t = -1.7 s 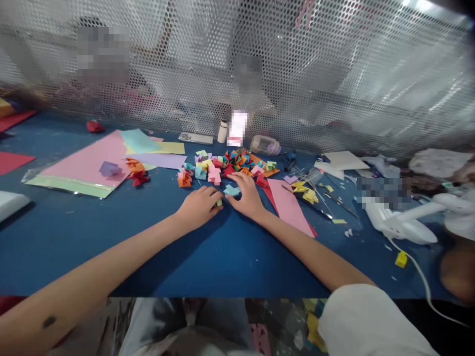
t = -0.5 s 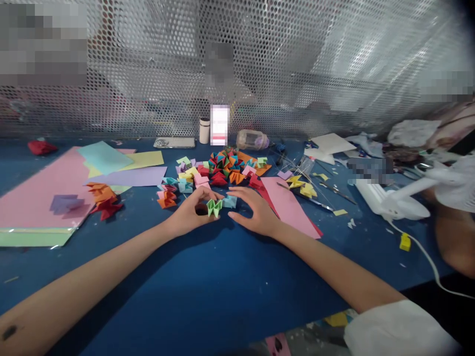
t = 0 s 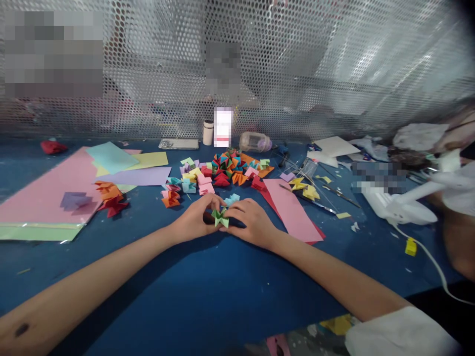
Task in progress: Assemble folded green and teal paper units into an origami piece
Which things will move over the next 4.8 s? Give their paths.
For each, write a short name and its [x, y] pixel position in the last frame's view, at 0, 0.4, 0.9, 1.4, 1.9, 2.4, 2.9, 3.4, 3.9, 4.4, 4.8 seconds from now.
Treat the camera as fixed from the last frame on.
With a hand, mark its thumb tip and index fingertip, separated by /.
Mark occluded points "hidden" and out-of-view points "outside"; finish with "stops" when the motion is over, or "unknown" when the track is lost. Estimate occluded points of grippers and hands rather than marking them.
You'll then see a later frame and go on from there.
folded green paper unit: [220, 218] [221, 214] [220, 218] [215, 210] [217, 215] [216, 216] [209, 211] [211, 214] stops
folded teal paper unit: [232, 200] [232, 200] [232, 200] [230, 204] [236, 203] [233, 205] [230, 206] [230, 212] [228, 212] stops
left hand: [223, 225]/[217, 213] [224, 223]/[217, 210] [224, 216]/[221, 209] [219, 207]/[220, 201] [217, 214]/[224, 204] [220, 216]/[226, 203] [227, 217]/[225, 201] [226, 224]/[228, 201] stops
right hand: [222, 229]/[223, 218] [230, 222]/[224, 218] [228, 226]/[226, 223] [233, 210]/[228, 199] [238, 209]/[239, 199] [234, 210]/[238, 200] [231, 215]/[232, 204] [234, 219]/[229, 213] [235, 221]/[231, 216] [233, 228]/[225, 218] [232, 224]/[229, 220]

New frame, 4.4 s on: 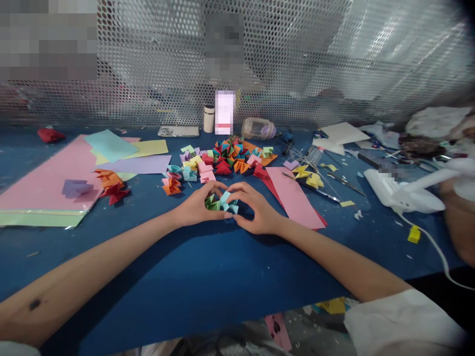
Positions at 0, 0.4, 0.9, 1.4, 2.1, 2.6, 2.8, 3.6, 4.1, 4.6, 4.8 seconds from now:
left hand: [230, 216]/[228, 190] [228, 213]/[228, 188] [220, 198]/[230, 186] [224, 205]/[226, 196] [226, 206]/[226, 201] [226, 197]/[228, 193] [226, 197]/[225, 194] [225, 204]/[226, 197] [225, 204]/[229, 193] stops
right hand: [235, 216]/[227, 205] [234, 211]/[231, 207] [231, 207]/[232, 203] [230, 214]/[235, 202] [225, 218]/[234, 205] [230, 207]/[233, 202] [229, 208]/[232, 203] [236, 203]/[238, 200] [236, 210]/[237, 204] [232, 214]/[229, 210] [232, 217]/[228, 211]

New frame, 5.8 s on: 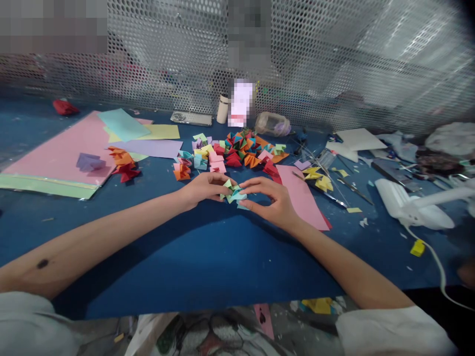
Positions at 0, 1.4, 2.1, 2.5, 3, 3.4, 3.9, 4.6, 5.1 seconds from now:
folded teal paper unit: [240, 198] [240, 212] [239, 201] [240, 198] [238, 201] [239, 199] [242, 204] stops
left hand: [233, 193]/[236, 186] [229, 191]/[235, 182] [232, 195]/[239, 185] [233, 199]/[241, 189] [234, 195]/[239, 189] [233, 195]/[239, 189] [233, 193]/[240, 187] [234, 205]/[244, 192] [233, 209]/[244, 193]
right hand: [242, 202]/[240, 195] [245, 210]/[228, 200] [242, 199]/[245, 189] [246, 194]/[244, 190] [246, 198]/[242, 196] [246, 195]/[244, 189] [246, 196]/[241, 198] [249, 192]/[243, 194] [248, 193]/[241, 194]

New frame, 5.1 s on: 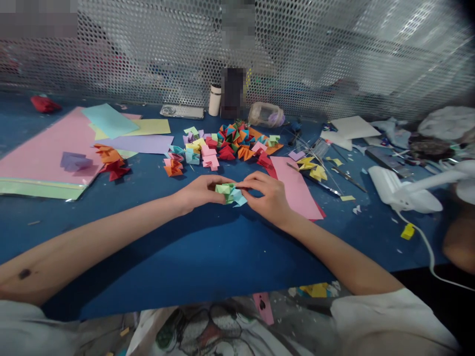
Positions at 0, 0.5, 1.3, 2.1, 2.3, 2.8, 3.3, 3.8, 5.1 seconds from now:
folded teal paper unit: [237, 197] [238, 197] [236, 187] [234, 187] [234, 187] [234, 187] [231, 191] [231, 191] [232, 185]
left hand: [227, 203]/[238, 186] [229, 201]/[237, 184] [234, 196]/[234, 180] [228, 190]/[232, 182] [227, 190]/[231, 178] [228, 197]/[233, 179] [229, 202]/[234, 181] [232, 204]/[233, 182] [232, 206]/[232, 177]
right hand: [242, 186]/[235, 187] [242, 189]/[233, 188] [237, 191]/[236, 187] [237, 193]/[232, 180] [238, 194]/[229, 180] [238, 190]/[229, 181] [237, 192]/[230, 188] stops

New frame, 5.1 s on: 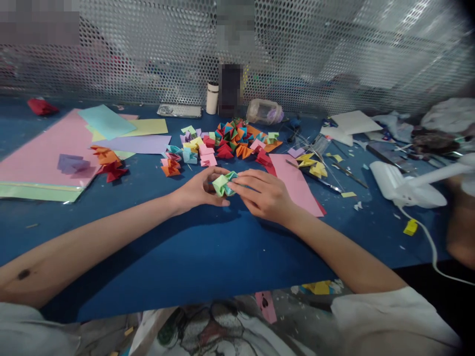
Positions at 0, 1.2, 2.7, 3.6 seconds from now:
folded teal paper unit: [230, 183] [244, 182] [237, 184] [232, 189]
left hand: [230, 205]/[230, 175] [225, 191]/[226, 178] [225, 187]/[223, 180] [225, 194]/[219, 183]
right hand: [242, 193]/[227, 187] [240, 188]/[243, 176] [237, 183]/[234, 176] [232, 190]/[228, 182]

